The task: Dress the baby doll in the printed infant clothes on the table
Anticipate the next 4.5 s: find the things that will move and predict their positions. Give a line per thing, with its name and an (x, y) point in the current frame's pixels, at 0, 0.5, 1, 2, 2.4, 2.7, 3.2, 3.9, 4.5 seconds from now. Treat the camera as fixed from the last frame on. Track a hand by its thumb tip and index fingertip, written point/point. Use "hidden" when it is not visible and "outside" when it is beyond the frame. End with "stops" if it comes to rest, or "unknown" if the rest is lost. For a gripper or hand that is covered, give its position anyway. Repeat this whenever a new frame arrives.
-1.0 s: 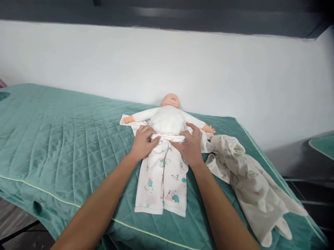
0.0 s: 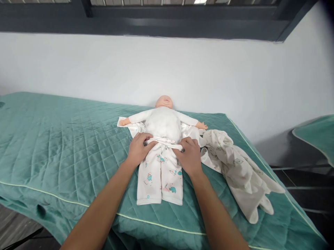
teal-printed baby pants: (161, 171) (161, 169) (162, 170) (162, 173) (161, 167) (161, 168) (162, 170) (160, 171) (144, 242)
left hand: (155, 141)/(153, 139) (155, 137)/(153, 135) (154, 135)/(152, 137) (154, 151)/(150, 149) (156, 143)/(152, 142) (154, 144)/(151, 147) (154, 164)/(148, 162) (155, 190)/(149, 174) (107, 241)/(108, 225)
right hand: (175, 146)/(178, 150) (171, 146)/(175, 143) (168, 144)/(176, 142) (171, 159)/(177, 165) (170, 149)/(176, 154) (170, 149)/(174, 152) (171, 159)/(177, 164) (164, 187)/(169, 184) outside

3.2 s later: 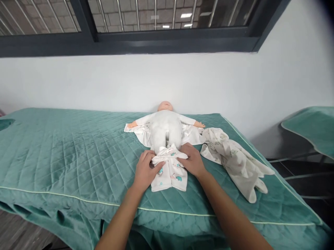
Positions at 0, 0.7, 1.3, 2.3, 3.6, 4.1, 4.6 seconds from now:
baby doll: (166, 126) (166, 126) (166, 126) (166, 126) (167, 123) (115, 120) (98, 118)
teal-printed baby pants: (170, 168) (168, 168) (164, 223) (136, 180) (138, 157) stops
left hand: (163, 161)/(157, 161) (167, 183)/(159, 170) (140, 215)/(137, 206) (117, 156)/(118, 140) (159, 126)/(163, 127) (105, 121)/(112, 129) (108, 130)/(107, 127)
right hand: (177, 156)/(183, 159) (175, 180)/(178, 176) (179, 227)/(183, 217) unknown

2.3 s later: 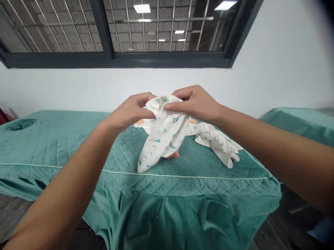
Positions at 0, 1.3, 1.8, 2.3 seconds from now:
baby doll: (174, 152) (168, 119) (128, 117) (117, 115)
teal-printed baby pants: (163, 132) (149, 144) stops
left hand: (160, 114)/(157, 111) (164, 120)/(166, 122) (123, 116)/(127, 123) (125, 123)/(124, 122)
right hand: (165, 105)/(172, 108) (167, 107)/(175, 108) (132, 106)/(141, 103) (152, 111)/(155, 116)

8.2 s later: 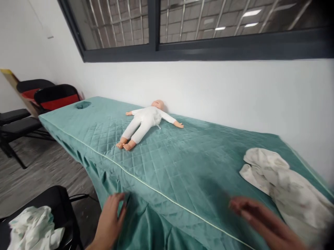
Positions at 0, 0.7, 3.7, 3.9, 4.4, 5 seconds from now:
cream baby shirt: (277, 182) (228, 154) (205, 172) (206, 171) (233, 172) (217, 147)
cream printed baby pants: (303, 203) (245, 176) (289, 184) (289, 183) (306, 204) (306, 204)
left hand: (123, 204)/(125, 196) (212, 150)/(206, 139) (190, 140)/(194, 144) (192, 142)/(193, 143) (249, 127)/(234, 121) (221, 114)/(217, 112)
right hand: (251, 205)/(245, 196) (231, 149)/(235, 141) (291, 179)/(293, 179) (280, 177)/(292, 172) (231, 136)/(218, 119) (264, 120)/(247, 110)

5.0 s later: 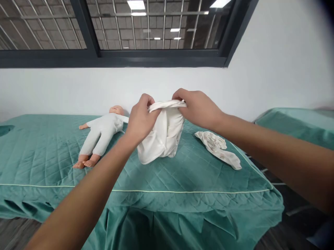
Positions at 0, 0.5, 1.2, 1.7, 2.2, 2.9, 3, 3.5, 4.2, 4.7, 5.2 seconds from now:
cream baby shirt: (162, 132) (173, 133) (166, 157) (164, 149) (163, 138) (163, 140) (163, 140) (162, 139) stops
left hand: (158, 108)/(155, 107) (141, 113)/(139, 113) (156, 143)/(157, 140) (155, 137)/(150, 127) (154, 128)/(151, 121) (155, 129)/(149, 125) (155, 129)/(149, 125) (156, 134)/(151, 129) (152, 142)/(151, 137) (132, 146)/(132, 141) (129, 143)/(130, 141)
right hand: (182, 107)/(173, 102) (205, 118)/(195, 116) (170, 144)/(168, 137) (170, 137)/(174, 129) (169, 129)/(173, 122) (168, 130)/(172, 126) (168, 130)/(172, 127) (164, 135)/(168, 129) (168, 156)/(168, 147) (202, 133)/(205, 129) unknown

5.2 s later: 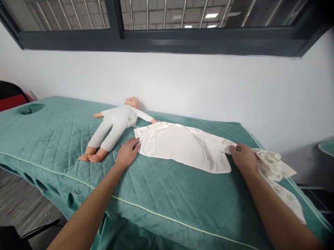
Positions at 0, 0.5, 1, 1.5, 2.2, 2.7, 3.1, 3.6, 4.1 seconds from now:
baby doll: (120, 119) (120, 119) (120, 119) (123, 116) (168, 107) (186, 134) stops
cream baby shirt: (181, 144) (182, 143) (182, 143) (182, 143) (182, 143) (182, 143) (161, 148) (160, 148) (159, 145)
left hand: (139, 144)/(141, 140) (138, 143)/(140, 140) (103, 131)/(103, 125) (109, 116)/(114, 121) (156, 114)/(158, 113) (177, 135)/(178, 139) (164, 132)/(166, 130) (159, 130)/(157, 127) (151, 125)/(152, 125)

